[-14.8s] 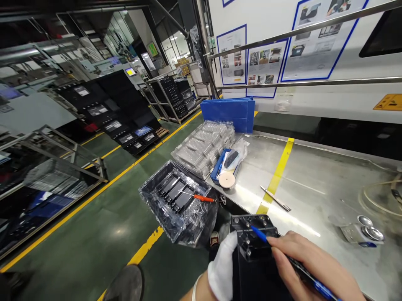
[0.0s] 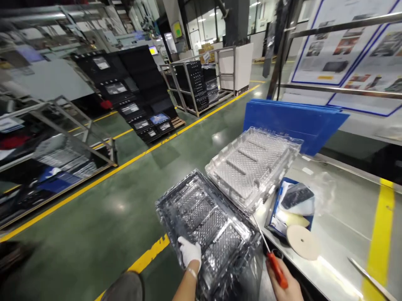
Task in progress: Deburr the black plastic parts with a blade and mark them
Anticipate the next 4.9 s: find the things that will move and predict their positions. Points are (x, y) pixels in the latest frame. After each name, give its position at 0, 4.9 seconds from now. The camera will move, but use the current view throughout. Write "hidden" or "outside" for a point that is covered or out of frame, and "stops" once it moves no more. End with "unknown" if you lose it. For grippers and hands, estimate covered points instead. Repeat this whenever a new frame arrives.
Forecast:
orange air blow gun: (276, 268) outside
clear plastic tray: (206, 230) outside
metal deburring blade: (373, 281) outside

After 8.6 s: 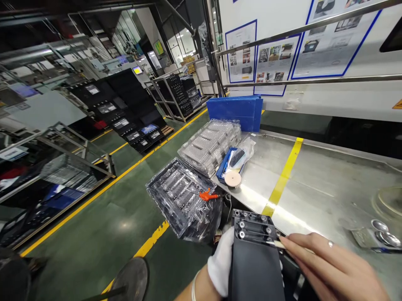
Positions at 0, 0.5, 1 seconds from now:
metal deburring blade: hidden (256, 231) (272, 214)
black plastic part with metal inserts: hidden (236, 243) (241, 253)

